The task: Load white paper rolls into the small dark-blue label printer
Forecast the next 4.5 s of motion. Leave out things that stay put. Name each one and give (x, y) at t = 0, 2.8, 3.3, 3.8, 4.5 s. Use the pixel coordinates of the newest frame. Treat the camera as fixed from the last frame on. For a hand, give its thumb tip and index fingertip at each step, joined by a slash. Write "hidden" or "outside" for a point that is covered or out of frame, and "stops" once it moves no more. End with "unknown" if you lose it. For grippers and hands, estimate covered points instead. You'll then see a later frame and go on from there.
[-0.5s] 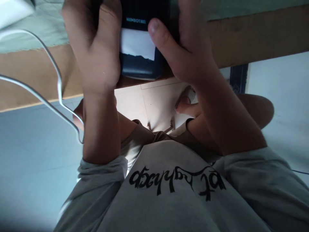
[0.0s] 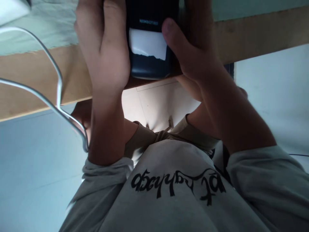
small dark-blue label printer: (151, 37) outside outside outside outside
white paper roll with narrow core: (147, 43) (151, 19) outside hidden hidden

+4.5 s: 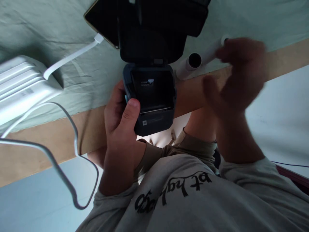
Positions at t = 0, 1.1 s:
small dark-blue label printer: (150, 95) (145, 100)
white paper roll with wide core: (189, 66) (162, 94)
left hand: (136, 96)/(143, 80) (135, 98)/(143, 87)
right hand: (201, 79)/(214, 45) (172, 105)/(158, 86)

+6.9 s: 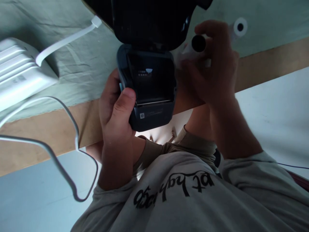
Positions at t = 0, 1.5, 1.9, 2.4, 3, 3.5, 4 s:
small dark-blue label printer: (147, 85) (143, 92) (143, 87) (148, 86) (149, 85) (146, 83) (146, 85)
white paper roll with narrow core: (237, 30) (158, 77) (152, 92) (154, 98) (158, 113) (157, 110) (155, 112)
white paper roll with wide core: (192, 50) hidden (186, 54) stops
left hand: (128, 88)/(136, 67) (129, 85)/(142, 74) (129, 97)/(136, 74) (155, 115)/(124, 57) (150, 104)/(136, 69) (131, 95)/(133, 64) (106, 82)/(126, 70)
right hand: (186, 67)/(194, 33) (160, 88)/(163, 71) (161, 106)/(164, 107) unknown

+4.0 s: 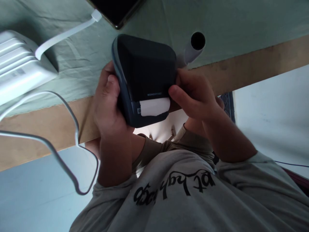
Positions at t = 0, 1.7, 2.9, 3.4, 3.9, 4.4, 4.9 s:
small dark-blue label printer: (146, 79) (147, 83) (147, 82) (147, 82) (143, 85) (144, 85) (146, 83)
white paper roll with narrow core: (154, 106) (266, 41) (231, 30) stops
white paper roll with wide core: (192, 48) (192, 48) (190, 69) (191, 69) (158, 76) (151, 76) (151, 88)
left hand: (106, 74)/(126, 63) (132, 79)/(138, 72) (129, 79)/(135, 66) (131, 79)/(134, 66) (130, 80)/(138, 72) (131, 81)/(141, 74) (153, 109)/(124, 50)
right hand: (167, 90)/(180, 96) (265, 38)/(264, 9) (187, 81)/(182, 57) (183, 83)/(187, 52) (169, 91)/(159, 62) (165, 78)/(156, 75) unknown

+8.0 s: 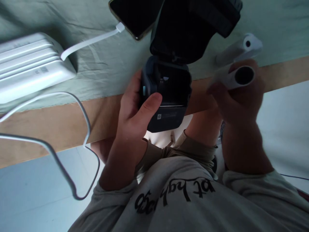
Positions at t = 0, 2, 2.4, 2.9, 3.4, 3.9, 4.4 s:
white paper roll with narrow core: (238, 50) (174, 80) (172, 91) (174, 95) (179, 114) (175, 112) (174, 113)
white paper roll with wide core: (233, 79) (204, 58) stops
left hand: (159, 98)/(156, 70) (161, 98)/(160, 71) (154, 101)/(149, 60) (175, 114)/(151, 59) (176, 121)/(149, 62) (172, 103)/(156, 69) (170, 108)/(152, 70)
right hand: (207, 84)/(213, 75) (179, 89)/(174, 83) (177, 101)/(171, 100) (198, 85)/(236, 7) (181, 103)/(183, 66) (181, 103)/(180, 51) (182, 103)/(181, 53)

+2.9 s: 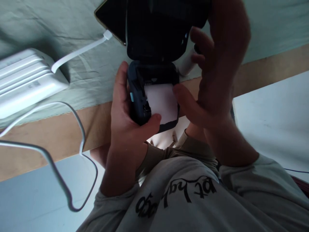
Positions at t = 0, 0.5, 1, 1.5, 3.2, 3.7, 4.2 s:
small dark-blue label printer: (154, 92) (156, 92) (154, 91) (155, 92) hidden (147, 96) (152, 96)
white paper roll with narrow core: (161, 101) (167, 120) (163, 118) (163, 119) hidden (162, 99) (277, 58)
left hand: (167, 118)/(135, 65) (167, 126)/(134, 68) (161, 109)/(143, 75) (161, 113)/(140, 75) unknown
right hand: (186, 88)/(214, 6) (171, 107)/(169, 70) (170, 108)/(167, 54) (171, 107)/(167, 56) unknown

